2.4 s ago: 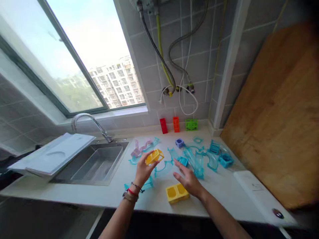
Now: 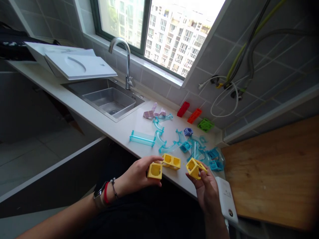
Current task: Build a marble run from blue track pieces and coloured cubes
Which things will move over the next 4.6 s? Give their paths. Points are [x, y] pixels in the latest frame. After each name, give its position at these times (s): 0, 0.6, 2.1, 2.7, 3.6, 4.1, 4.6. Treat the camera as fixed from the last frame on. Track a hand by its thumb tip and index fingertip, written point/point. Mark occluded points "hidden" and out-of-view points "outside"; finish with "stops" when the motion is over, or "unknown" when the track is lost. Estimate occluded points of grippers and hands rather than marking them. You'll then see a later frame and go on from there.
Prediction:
yellow cube: [155, 173] [153, 169] [160, 177] [159, 170] [156, 152] [167, 145] [172, 152]
yellow cube: [194, 168] [193, 166] [178, 160] [178, 160] [178, 160] [177, 160] [178, 157]
left hand: [161, 185]/[163, 161] [159, 169]/[160, 162] [164, 183]/[163, 160] [163, 177]/[163, 162] [156, 146]/[159, 145] [169, 146]/[170, 145] [171, 159]/[174, 144]
right hand: [202, 169]/[199, 160] [200, 169]/[193, 163] [174, 166]/[177, 157] [174, 166]/[177, 157] [174, 166]/[177, 156] [173, 166]/[176, 156] [176, 166]/[178, 154]

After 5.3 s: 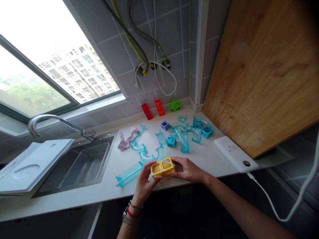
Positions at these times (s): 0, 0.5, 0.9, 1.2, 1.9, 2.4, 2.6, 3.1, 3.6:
yellow cube: [157, 170] [157, 170] [158, 169] [157, 170] [165, 171] [159, 166] stops
yellow double-cube block: [163, 173] [164, 173] [164, 173] [163, 173] [171, 172] [168, 173] [167, 174] [167, 176] [167, 174]
left hand: [161, 176]/[155, 163] [164, 178]/[156, 162] [164, 177]/[158, 161] [165, 178]/[156, 160] [174, 184]/[163, 165] [158, 174]/[157, 161] [155, 173]/[155, 161] [152, 174]/[155, 163] [155, 178]/[158, 163]
right hand: [171, 177]/[166, 161] [172, 177]/[167, 160] [171, 177]/[166, 160] [171, 178]/[166, 159] [175, 162]/[174, 157] [175, 163]/[176, 161] [175, 165]/[173, 162] [172, 175]/[168, 161] [173, 172]/[168, 160]

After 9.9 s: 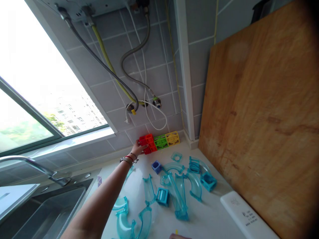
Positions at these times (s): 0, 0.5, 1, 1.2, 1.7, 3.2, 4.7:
teal cube: [162, 197] [162, 197] [162, 197] [162, 197] [162, 197] [149, 202] [157, 203]
teal cube: [208, 181] [208, 181] [208, 181] [208, 181] [208, 181] [198, 184] [166, 207]
left hand: [149, 144]/[144, 141] [151, 142]/[147, 140] [137, 157]/[133, 150] [115, 214]/[122, 203] outside [147, 204]/[149, 191] [142, 206]/[155, 196]

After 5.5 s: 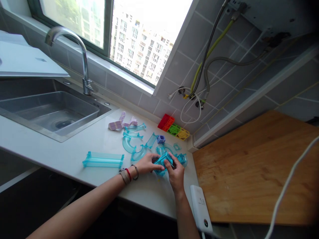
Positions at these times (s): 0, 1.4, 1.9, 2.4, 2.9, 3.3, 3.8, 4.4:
teal cube: [160, 163] [159, 161] [160, 161] [161, 161] [161, 163] [163, 167] [165, 168] [163, 166]
teal cube: [167, 159] [161, 152] [162, 153] [164, 153] [164, 155] [167, 159] stops
teal cube: [182, 159] [182, 159] [182, 159] [187, 156] [190, 156] [184, 152] [174, 153] [175, 152]
left hand: [165, 169]/[163, 163] [163, 160]/[161, 153] [163, 161]/[162, 153] [163, 161]/[162, 155] [163, 162]/[162, 155] [165, 167]/[164, 158] [165, 167]/[164, 161] [164, 164]/[163, 156]
right hand: [165, 161]/[168, 154] [186, 163]/[185, 161] [179, 157]/[182, 154] [186, 154]/[187, 153] [194, 155]/[191, 156] [187, 153]/[186, 148] [171, 154]/[175, 149] [170, 158]/[179, 149]

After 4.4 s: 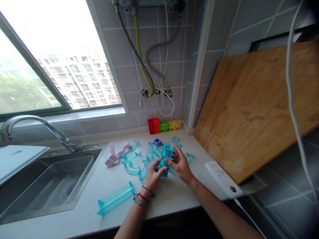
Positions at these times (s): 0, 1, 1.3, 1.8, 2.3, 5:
teal cube: [163, 171] [160, 168] [161, 168] [161, 168] [162, 168] [146, 132]
teal cube: [165, 161] [165, 159] [166, 160] [166, 160] [167, 160] [145, 128]
teal cube: [168, 151] [170, 151] [171, 152] [172, 152] [172, 152] [144, 123]
left hand: [167, 167]/[165, 158] [163, 165]/[160, 157] [166, 167]/[162, 156] [165, 166]/[162, 156] [166, 166]/[163, 157] [146, 129]/[144, 127]
right hand: [167, 159]/[171, 145] [168, 159]/[170, 153] stops

